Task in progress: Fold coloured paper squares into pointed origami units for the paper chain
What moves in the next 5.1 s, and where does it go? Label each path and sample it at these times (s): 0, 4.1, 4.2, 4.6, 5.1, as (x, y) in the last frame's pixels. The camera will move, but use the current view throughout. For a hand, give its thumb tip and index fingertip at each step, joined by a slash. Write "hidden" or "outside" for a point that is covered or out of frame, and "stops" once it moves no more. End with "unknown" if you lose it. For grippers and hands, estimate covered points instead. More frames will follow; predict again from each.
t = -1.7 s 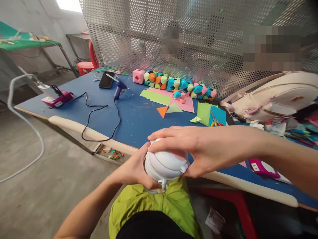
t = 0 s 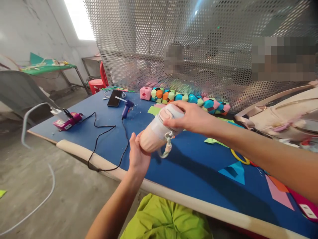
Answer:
pastel insulated bottle with strap: (155, 135) hidden (145, 89) stops
pale blue bottle lid: (172, 116) hidden hidden (163, 85) (163, 85)
folded blue origami paper: (234, 173) (234, 173) (234, 173) (234, 173) (225, 157)

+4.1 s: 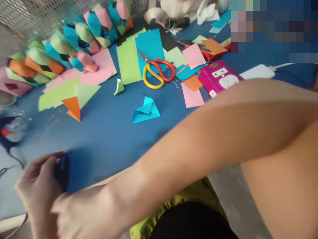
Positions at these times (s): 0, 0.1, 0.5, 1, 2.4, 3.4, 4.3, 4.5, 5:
folded blue origami paper: (147, 112) (147, 112) (147, 112) (130, 106) (130, 112) (128, 114) (131, 116) stops

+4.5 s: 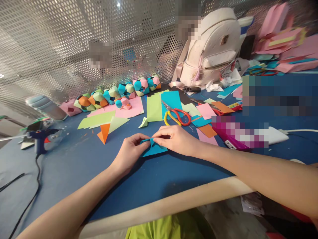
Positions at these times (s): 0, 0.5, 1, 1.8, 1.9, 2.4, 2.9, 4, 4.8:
folded blue origami paper: (154, 148) (154, 148) (154, 145) (156, 149) (156, 151) (156, 152) (155, 152) (152, 150) (156, 154)
right hand: (154, 140)/(151, 143) (154, 140)/(151, 143) (156, 139)/(154, 143) (158, 140)/(158, 145) (157, 140)/(158, 146) (157, 141)/(158, 147) (156, 141)/(157, 146) (155, 139)/(154, 141) (156, 140)/(156, 146)

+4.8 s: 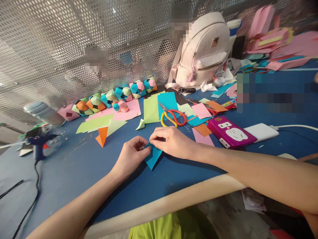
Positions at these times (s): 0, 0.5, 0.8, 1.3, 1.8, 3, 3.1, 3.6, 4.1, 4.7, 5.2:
folded blue origami paper: (153, 155) (151, 147) (153, 145) (152, 147) (151, 148) (151, 147) (151, 146) (153, 147) stops
left hand: (151, 149)/(148, 148) (148, 142)/(143, 146) (149, 143)/(141, 146) (150, 142)/(144, 143) (151, 141)/(146, 143) (149, 140)/(143, 145) (148, 140)/(142, 145) (148, 142)/(145, 145) (151, 144)/(148, 144) (148, 140)/(150, 139) (147, 140)/(149, 139)
right hand: (153, 141)/(153, 147) (152, 142)/(148, 135) (155, 143)/(150, 139) (152, 140)/(152, 142) (152, 139)/(146, 143) (154, 137)/(150, 142) (155, 137)/(148, 143) (152, 140)/(147, 140) (152, 139)/(151, 142) stops

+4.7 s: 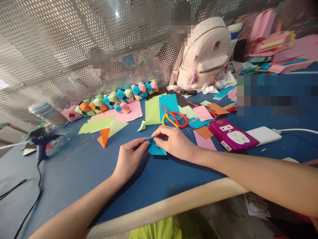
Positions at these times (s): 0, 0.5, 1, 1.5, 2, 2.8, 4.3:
folded blue origami paper: (156, 148) (155, 148) (156, 147) (155, 145) (155, 142) (152, 141) (149, 149)
left hand: (150, 142)/(152, 140) (148, 142)/(150, 140) (149, 141)/(149, 143) (150, 142)/(148, 145) (154, 144)/(145, 147) (153, 141)/(147, 143) (154, 143)/(149, 146)
right hand: (155, 139)/(154, 142) (152, 141)/(152, 142) (153, 139)/(153, 142) (153, 143)/(151, 136) (153, 139)/(151, 139) (155, 144)/(150, 136) (151, 140)/(152, 147)

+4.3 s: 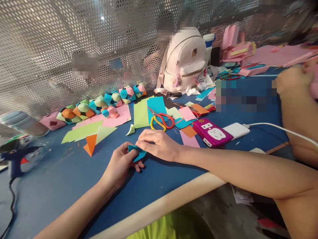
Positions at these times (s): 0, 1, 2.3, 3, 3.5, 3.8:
right hand: (138, 144)/(140, 151) (142, 144)/(142, 144) (141, 143)/(141, 146) (142, 144)/(143, 147) (141, 144)/(144, 148) (142, 144)/(145, 149)

